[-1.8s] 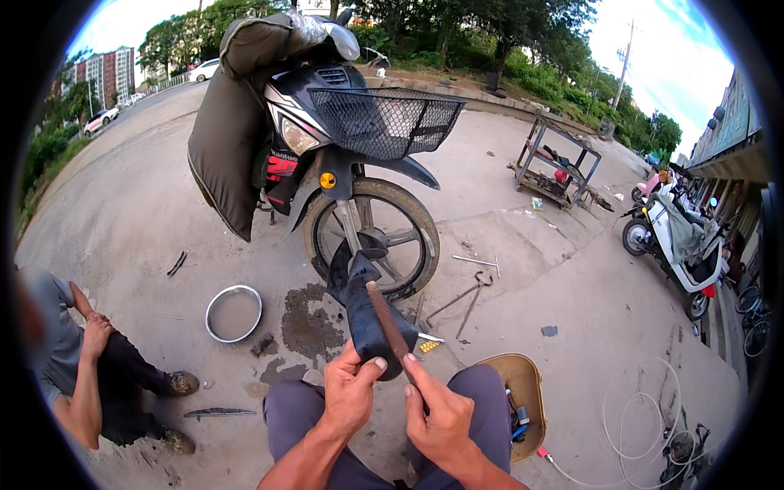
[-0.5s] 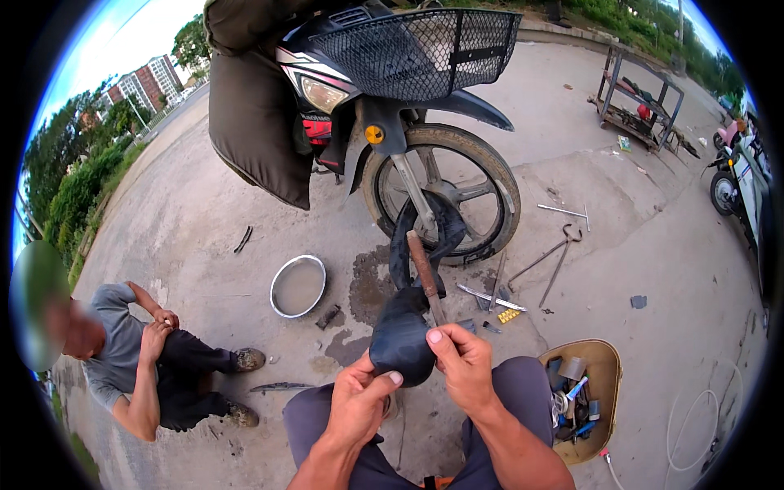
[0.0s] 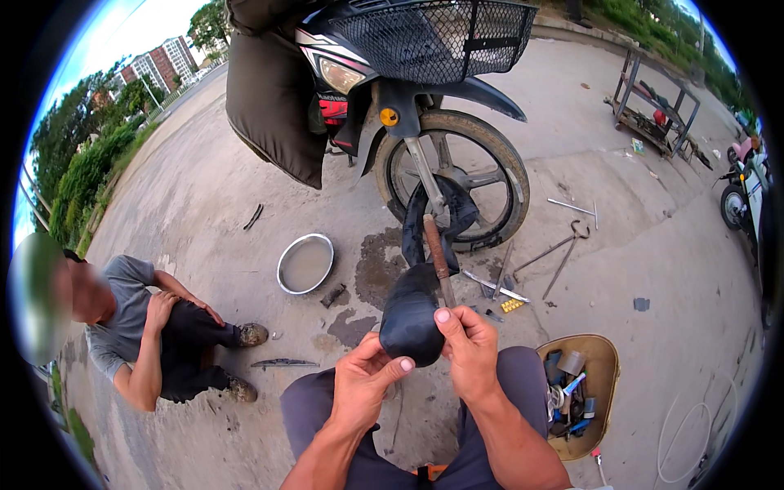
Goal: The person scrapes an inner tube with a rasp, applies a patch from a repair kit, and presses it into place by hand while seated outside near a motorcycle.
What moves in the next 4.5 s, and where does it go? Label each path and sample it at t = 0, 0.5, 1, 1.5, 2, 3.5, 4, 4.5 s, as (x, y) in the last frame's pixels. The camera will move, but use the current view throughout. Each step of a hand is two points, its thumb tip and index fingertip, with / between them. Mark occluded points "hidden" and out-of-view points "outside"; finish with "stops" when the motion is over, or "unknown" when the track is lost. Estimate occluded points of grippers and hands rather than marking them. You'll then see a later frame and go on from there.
black rubber inner tube: (414, 306) (423, 305) (433, 299) (432, 296) (426, 288) (431, 285) (427, 292) (434, 285)
rusty metal rasp: (439, 261) (461, 253) (456, 365) (456, 326) (450, 315) (458, 316) (455, 303) (463, 354)
left hand: (414, 363)/(410, 342) (432, 357)/(433, 337) (444, 363)/(451, 347) (456, 362)/(463, 345) (453, 359)/(459, 342) (455, 351)/(463, 335) (447, 353)/(454, 335) (446, 355)/(454, 337)
right hand: (442, 310)/(440, 330) (459, 314)/(456, 332) (472, 425)/(475, 401) (471, 403)/(471, 376) (468, 400)/(466, 374) (471, 398)/(471, 371) (475, 391)/(478, 366) (474, 415)/(470, 392)

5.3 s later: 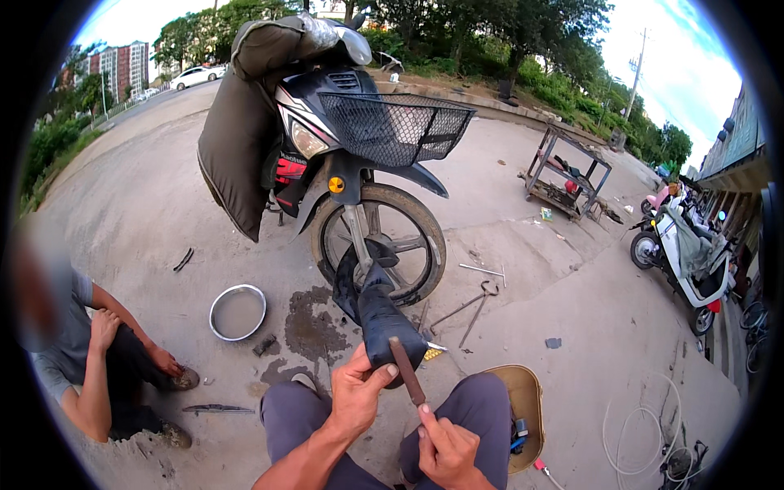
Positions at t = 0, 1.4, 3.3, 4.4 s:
rusty metal rasp: (410, 377) (384, 338) (387, 346) (406, 372)
left hand: (397, 370)/(402, 356) (391, 369)/(395, 357) (390, 370)/(395, 358) (381, 368)/(385, 351)
right hand: (425, 424)/(422, 400) (411, 406)/(406, 377) (416, 408)/(410, 383) (427, 419)/(427, 396)

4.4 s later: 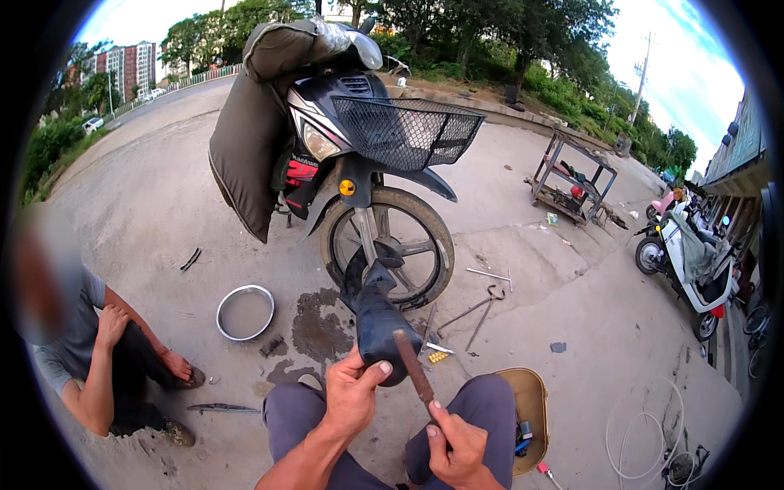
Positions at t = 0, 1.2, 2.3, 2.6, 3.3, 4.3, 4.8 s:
rusty metal rasp: (415, 371) (407, 377) (413, 342) (396, 341) (401, 359) (399, 363) (426, 355)
right hand: (435, 419)/(436, 395) (423, 421)/(419, 397) (425, 405)/(425, 379) (420, 408)/(417, 382) (423, 416)/(419, 393) (419, 419)/(414, 395) (434, 409)/(441, 385)

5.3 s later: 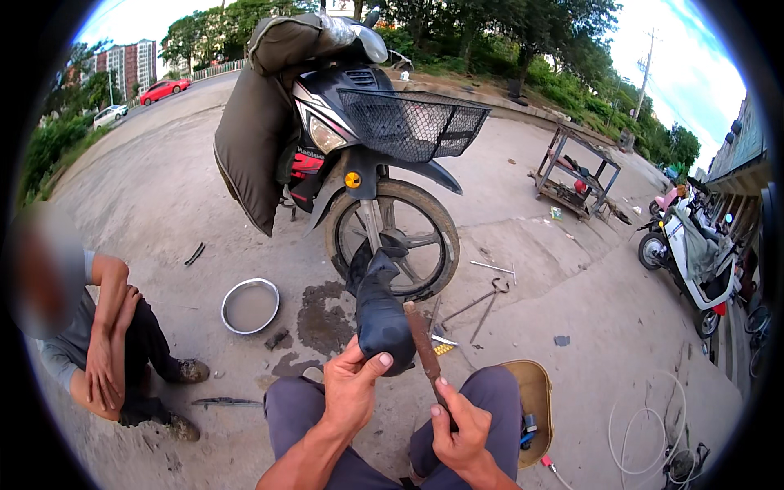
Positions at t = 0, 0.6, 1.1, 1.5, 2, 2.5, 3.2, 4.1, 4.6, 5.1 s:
black rubber inner tube: (380, 314) (395, 311) (386, 309) (387, 310) (389, 311) (390, 313) (382, 309) (392, 310) (393, 305) (386, 308)
rusty metal rasp: (425, 349) (422, 369) (401, 325) (402, 329) (402, 338) (439, 343) (395, 328) (414, 365) (420, 358) (401, 320)
left hand: (391, 358)/(391, 338) (404, 356)/(407, 339) (404, 362)/(408, 346) (403, 363)/(407, 345) (399, 362)/(404, 347) (401, 359)/(403, 341) (399, 360)/(401, 340) (404, 359)/(409, 342) stops
right hand: (439, 407)/(443, 384) (435, 415)/(432, 392) (424, 395)/(421, 365) (421, 400)/(419, 372) (422, 402)/(418, 375) (445, 400)/(456, 377) (417, 392)/(416, 364) (430, 411)/(428, 386) (437, 413)/(438, 388) (426, 385)/(426, 357)

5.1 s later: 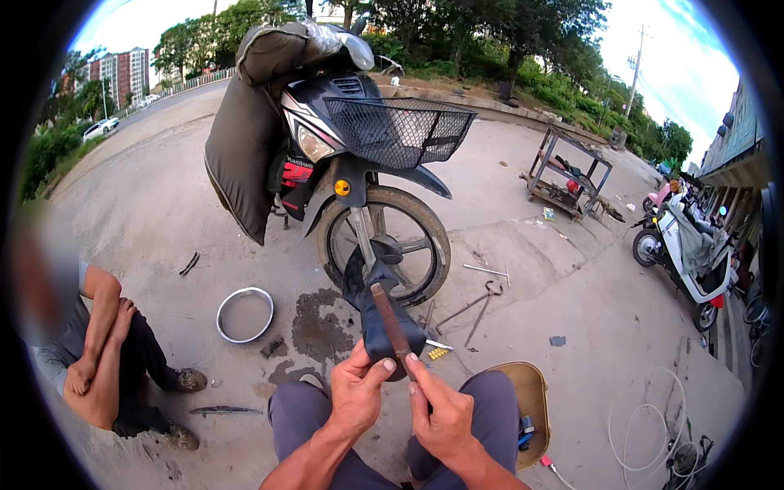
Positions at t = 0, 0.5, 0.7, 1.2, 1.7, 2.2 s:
rusty metal rasp: (393, 327) (399, 343) (409, 352) (394, 330) (416, 336) (407, 371)
right hand: (420, 391)/(418, 363) (424, 405)/(420, 382) (426, 410)/(424, 386) (422, 397)/(416, 373) (425, 395)/(424, 370) (424, 414)/(420, 394)

